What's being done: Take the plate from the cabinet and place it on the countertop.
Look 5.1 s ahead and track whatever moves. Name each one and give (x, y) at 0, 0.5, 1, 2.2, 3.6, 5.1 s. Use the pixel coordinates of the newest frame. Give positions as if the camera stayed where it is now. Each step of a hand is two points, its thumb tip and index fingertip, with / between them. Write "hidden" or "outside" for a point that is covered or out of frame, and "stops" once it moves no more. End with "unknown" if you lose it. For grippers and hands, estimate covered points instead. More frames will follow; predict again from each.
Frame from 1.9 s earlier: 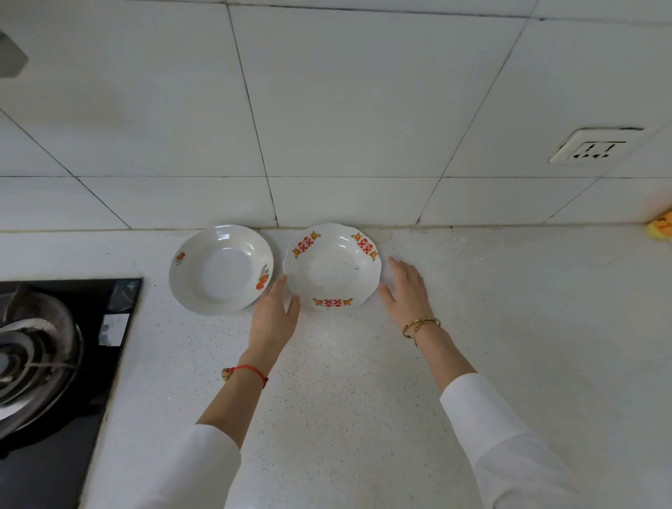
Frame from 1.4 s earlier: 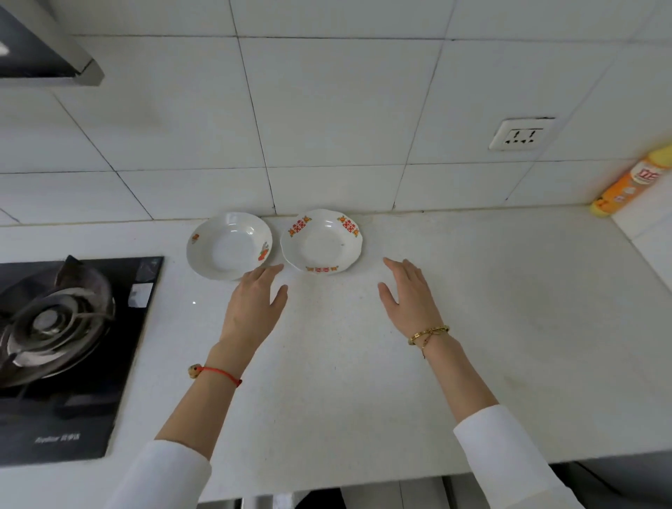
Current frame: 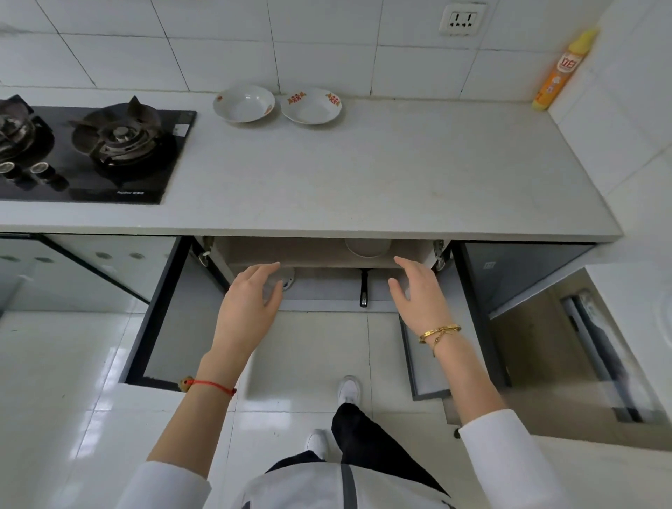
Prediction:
white plate with pink flowers: (369, 247) (369, 247) (369, 247) (369, 247) (358, 274) (365, 261)
left hand: (277, 283)/(277, 263) (300, 306)/(302, 286) (324, 287)/(323, 272) (340, 255)/(339, 247) (339, 279)/(337, 272) (338, 282)/(329, 265)
right hand: (392, 278)/(396, 257) (411, 302)/(416, 280) (412, 285)/(413, 269) (386, 252)/(390, 245) (377, 279)/(378, 270) (400, 276)/(400, 261)

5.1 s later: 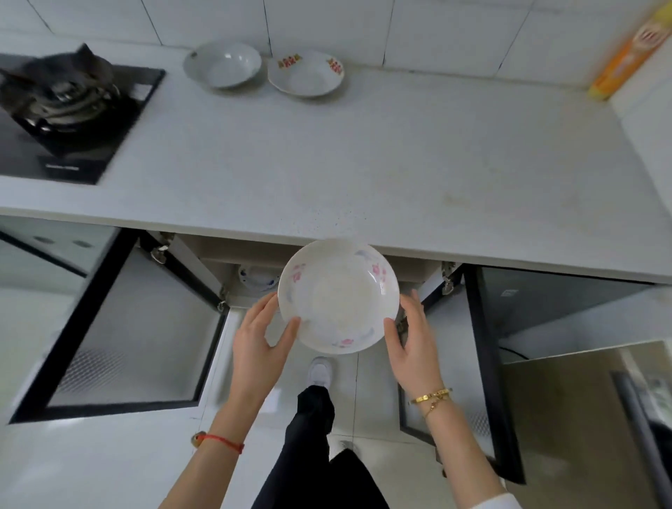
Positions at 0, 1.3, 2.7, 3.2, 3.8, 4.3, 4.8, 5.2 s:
white plate with pink flowers: (338, 295) (385, 65) (390, 80) stops
left hand: (298, 319)/(290, 294) (347, 75)/(343, 65) (365, 90)/(360, 86) (362, 78)/(356, 73) (310, 70)/(310, 53) (189, 142)/(192, 118) (47, 271)/(58, 239) (35, 336)/(50, 301)
right hand: (387, 317)/(391, 294) (426, 90)/(434, 81) (416, 90)/(421, 85) (424, 92)/(435, 88) (416, 77)/(420, 63) (347, 123)/(350, 100) (253, 257)/(263, 229) (236, 317)/(246, 285)

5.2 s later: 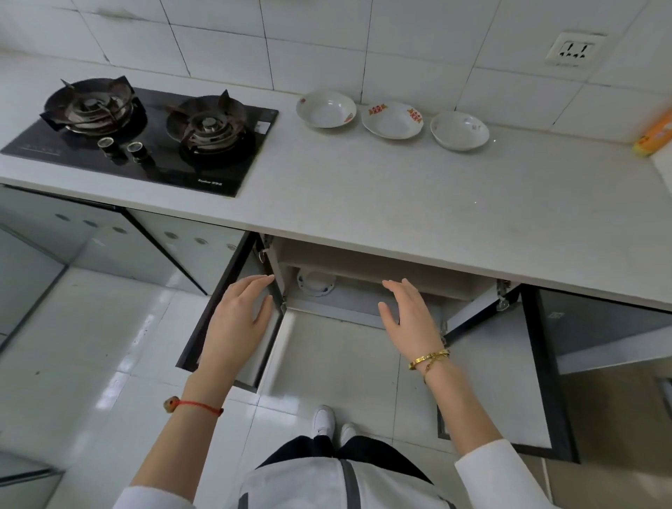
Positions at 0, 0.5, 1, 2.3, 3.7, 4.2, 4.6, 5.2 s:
white scalloped plate with blue flowers: (316, 280) (316, 280) (316, 280) (314, 279) (314, 289) (314, 301) (314, 300) (317, 292)
left hand: (266, 299)/(272, 278) (278, 315)/(281, 296) (292, 291)/(292, 280) (300, 283)/(296, 276) (301, 300)/(298, 290) (299, 313)/(295, 300) (297, 315)/(297, 301) (300, 308)/(293, 293)
right hand: (383, 302)/(384, 281) (378, 303)/(378, 287) (353, 292)/(353, 284) (332, 281)/(338, 273) (330, 297)/(333, 287) (332, 308)/(332, 295) (334, 306)/(334, 293) (339, 300)/(339, 286)

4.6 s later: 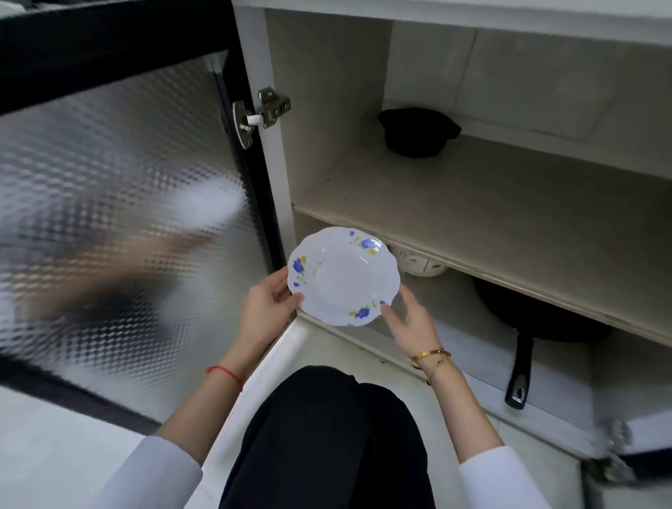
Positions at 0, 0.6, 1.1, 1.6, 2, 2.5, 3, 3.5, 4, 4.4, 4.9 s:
white scalloped plate with blue flowers: (343, 276) (353, 245) (355, 215) (331, 192) outside hidden hidden hidden outside outside outside
left hand: (299, 301)/(303, 264) (304, 274)/(297, 235) (310, 244)/(303, 208) (263, 233)/(259, 186) unknown
right hand: (383, 303)/(389, 279) (402, 276)/(407, 247) (402, 250)/(408, 223) (403, 245)/(413, 212) (505, 105)/(491, 65) unknown

